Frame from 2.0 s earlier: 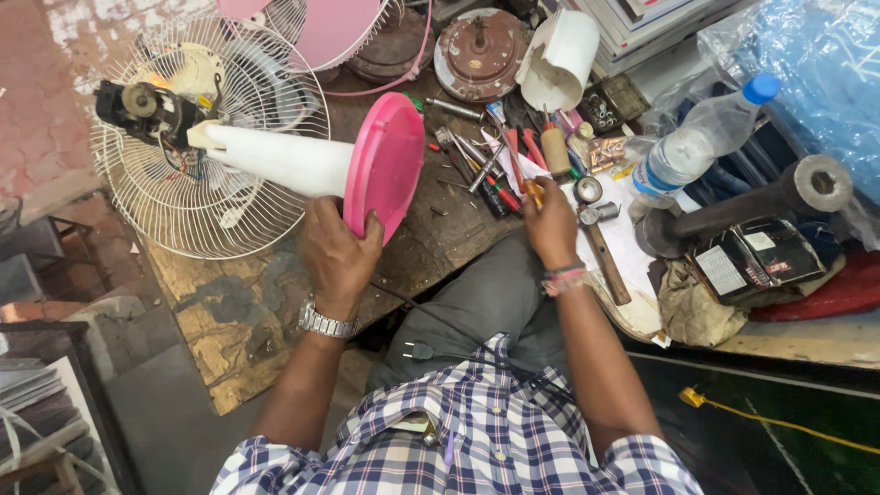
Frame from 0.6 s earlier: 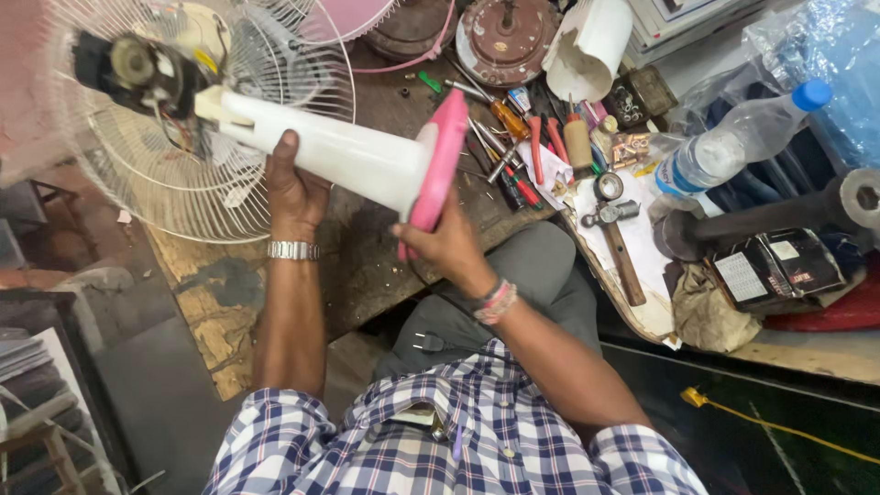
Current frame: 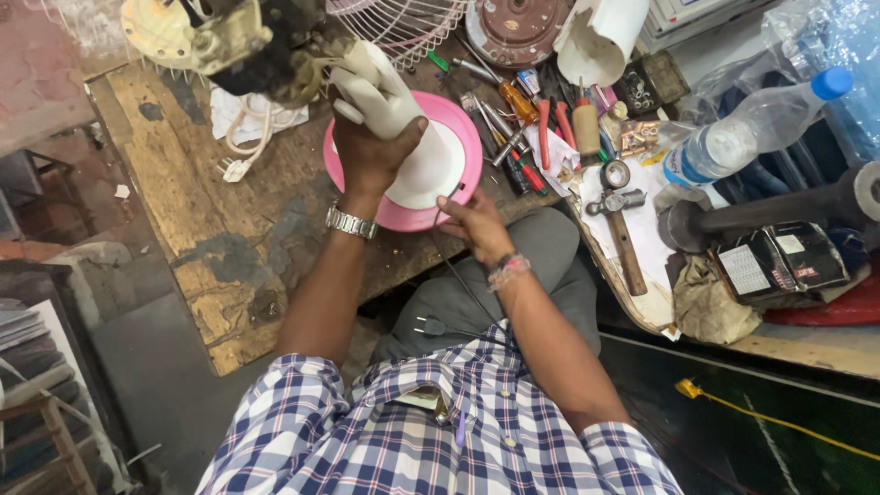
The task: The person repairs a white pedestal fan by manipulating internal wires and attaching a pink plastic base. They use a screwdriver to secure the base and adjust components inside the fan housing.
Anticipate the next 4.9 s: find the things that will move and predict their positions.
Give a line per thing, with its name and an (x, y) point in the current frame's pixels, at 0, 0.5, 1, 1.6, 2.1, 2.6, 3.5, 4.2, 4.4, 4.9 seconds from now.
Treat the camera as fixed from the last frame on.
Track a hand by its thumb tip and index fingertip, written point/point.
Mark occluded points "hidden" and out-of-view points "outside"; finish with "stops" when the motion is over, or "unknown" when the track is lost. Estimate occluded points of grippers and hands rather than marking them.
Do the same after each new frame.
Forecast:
white fan with pink base: (401, 131) (407, 106) (415, 121) (412, 125) (411, 114) (412, 116) (413, 119) (409, 104) (403, 94) (403, 132)
left hand: (424, 122)/(379, 88) (441, 132)/(390, 69) (399, 182)/(367, 108) (400, 181)/(349, 127) (150, 4)/outside unknown
right hand: (446, 201)/(451, 186) (471, 211)/(478, 197) (470, 219)/(479, 199) (466, 220)/(476, 199) (470, 217)/(478, 195) (470, 216)/(477, 195) (472, 213)/(482, 192) (471, 217)/(481, 196) (468, 217)/(476, 196) (452, 244)/(478, 192)

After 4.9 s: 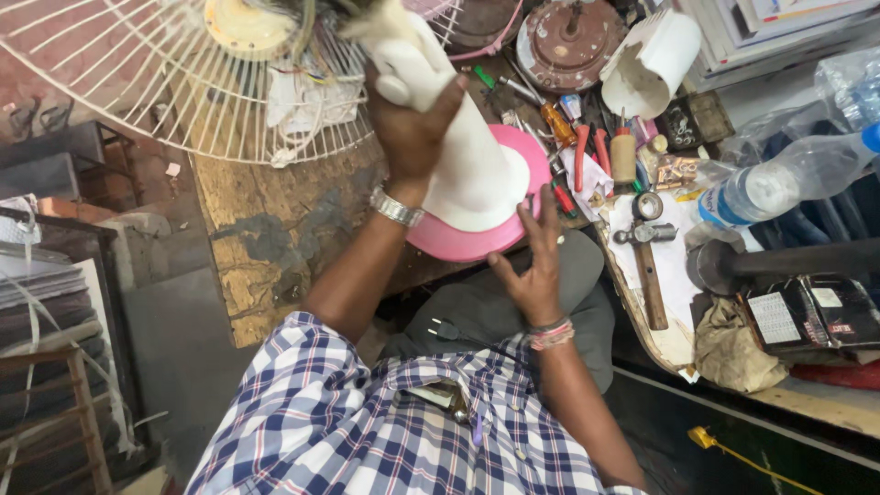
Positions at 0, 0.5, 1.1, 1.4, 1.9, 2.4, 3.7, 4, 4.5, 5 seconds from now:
white fan with pink base: (451, 138) (391, 119) (371, 106) (376, 85) (365, 83) (363, 89) (376, 103) stops
left hand: (461, 84)/(411, 56) (339, 49)/(332, 48) (311, 44)/(332, 45) (353, 153)/(365, 133) (431, 207)/(410, 192) (433, 212)/(419, 199) (433, 227)/(423, 207) stops
right hand: (484, 251)/(516, 203) (438, 225)/(465, 153) (480, 226)/(498, 166) (502, 220)/(507, 201) (498, 223)/(503, 209) (535, 186)/(536, 185) (464, 201)/(465, 198) (436, 220)/(435, 215) (430, 219)/(444, 204) (431, 217)/(437, 209)

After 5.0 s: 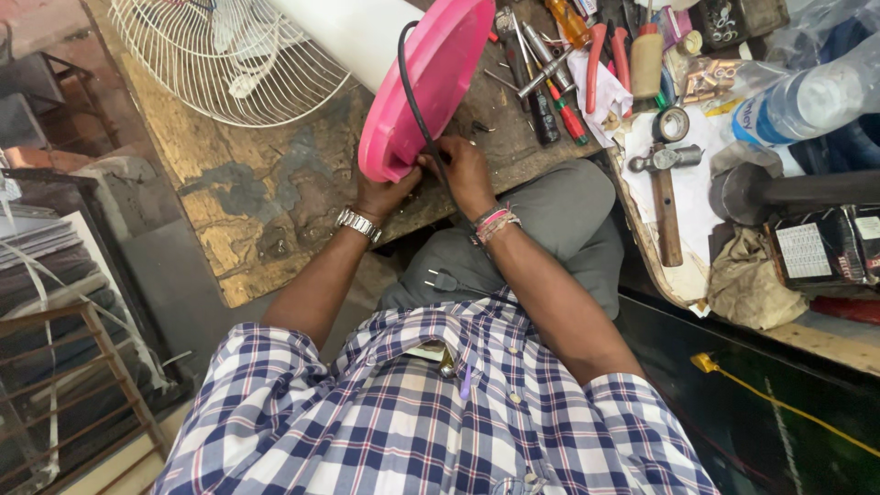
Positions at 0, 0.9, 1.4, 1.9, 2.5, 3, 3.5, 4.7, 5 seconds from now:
white fan with pink base: (351, 30) (349, 29) (351, 29) (345, 34) (329, 4) outside (344, 3) (336, 8) (337, 6)
orange-handled screwdriver: (562, 14) (562, 14) (562, 14) (562, 14) (562, 14) (562, 14) (569, 9) (544, 172) (538, 174)
right hand: (421, 159)/(427, 149) (454, 126)/(465, 123) (446, 131)/(450, 126) (447, 138)/(447, 126) (466, 135)/(477, 110) (580, 34)/(583, 15) (574, 32)/(580, 14) (544, 182)/(556, 166) (539, 183)/(551, 169)

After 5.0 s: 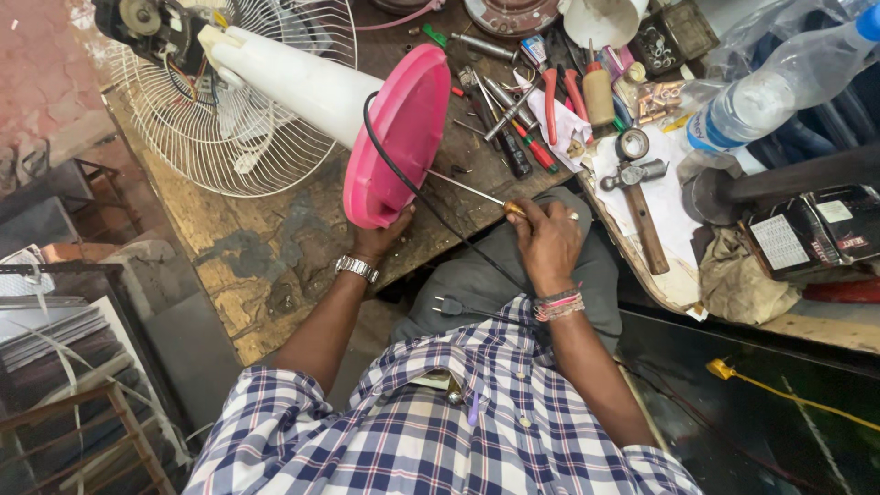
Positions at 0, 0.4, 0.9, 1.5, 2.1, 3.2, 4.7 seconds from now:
white fan with pink base: (309, 88) (309, 87) (305, 81) (290, 64) (248, 57) (231, 60) (235, 55)
orange-handled screwdriver: (509, 206) (509, 203) (505, 205) (508, 209) (504, 175) (508, 159) (514, 154)
left hand: (411, 212)/(398, 194) (411, 210)/(398, 193) (411, 211)/(396, 190) (404, 208)/(394, 190) (384, 180)/(370, 164) (375, 175)/(367, 156) (382, 176)/(368, 154)
right hand: (511, 215)/(519, 200) (510, 213)/(519, 198) (504, 214)/(521, 213) (512, 220)/(525, 204) (529, 206)/(545, 184) (550, 161)/(560, 155) (562, 153)/(567, 145)

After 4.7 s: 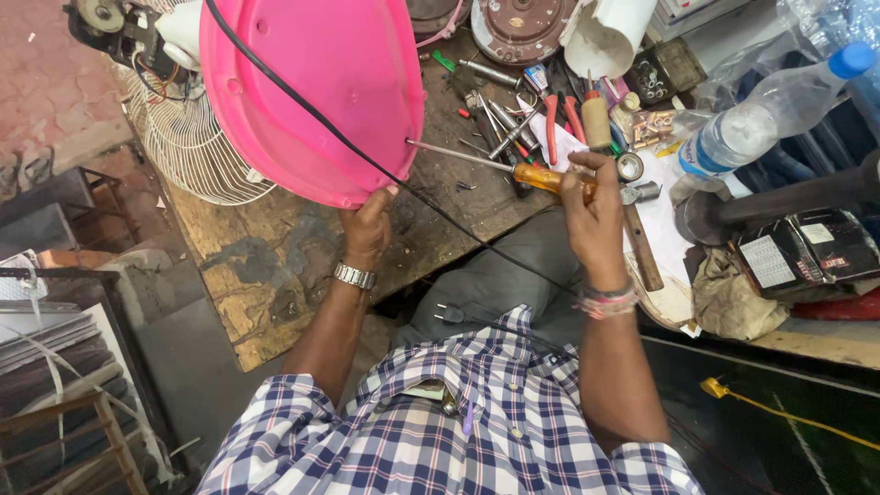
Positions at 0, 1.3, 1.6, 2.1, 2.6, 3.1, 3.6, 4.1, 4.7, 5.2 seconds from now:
orange-handled screwdriver: (520, 172) (529, 182) (524, 184) (540, 182) (527, 184) (533, 171) (527, 207) (529, 192) (522, 196) (521, 185)
left hand: (389, 189)/(377, 168) (397, 197)/(382, 175) (394, 196)/(382, 178) (392, 193)/(381, 176) (393, 195)/(376, 169) (397, 198)/(383, 175) (395, 206)/(391, 186) (390, 207)/(389, 189) (383, 201)/(383, 177) (385, 203)/(385, 179)
right hand: (567, 172)/(571, 164) (567, 202)/(583, 178) (566, 197)/(575, 185) (570, 204)/(579, 189) (555, 201)/(566, 185) (571, 182)/(580, 175) (541, 214)/(533, 201) (550, 219)/(540, 186) (535, 218)/(535, 187) (550, 198)/(525, 180)

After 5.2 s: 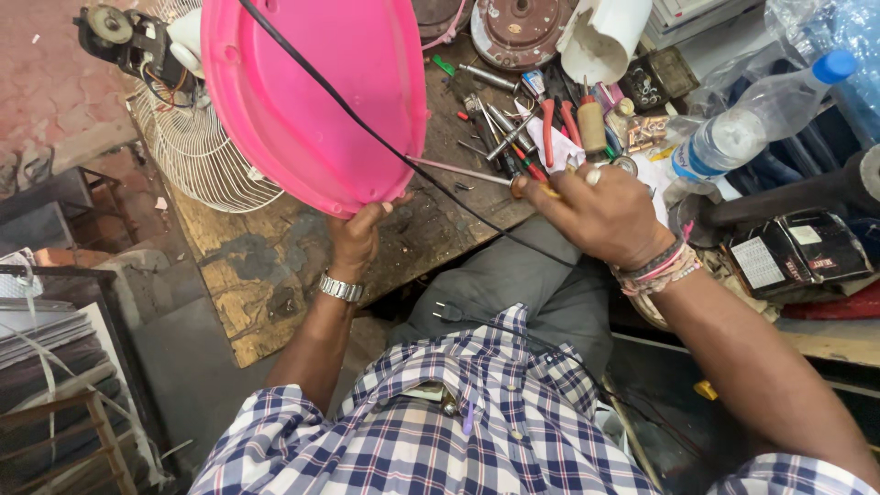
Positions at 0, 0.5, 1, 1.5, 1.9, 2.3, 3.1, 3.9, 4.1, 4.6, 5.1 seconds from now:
white fan with pink base: (254, 76) (251, 70) (268, 72) (258, 66) (265, 74) (272, 73) (260, 78) (252, 80) (254, 82) (255, 85) (248, 77)
orange-handled screwdriver: (517, 184) (513, 193) (516, 188) (523, 197) (524, 209) (521, 201) (517, 204) (513, 206) (511, 200) (509, 196) (528, 191)
left hand: (383, 204)/(384, 179) (382, 204)/(375, 177) (385, 209)/(387, 191) (383, 213)/(386, 191) (385, 218)/(387, 198) (385, 219)/(388, 198) (375, 213)/(377, 190) (370, 210)/(371, 186) (372, 211)/(373, 186) stops
right hand: (544, 198)/(521, 180) (547, 216)/(523, 184) (551, 213)/(546, 187) (543, 219)/(546, 188) (527, 225)/(536, 199) (534, 210)/(531, 195) (530, 220)/(528, 202) (523, 223)/(523, 196) (529, 216)/(513, 204) (531, 219)/(520, 200) (552, 218)/(560, 191)

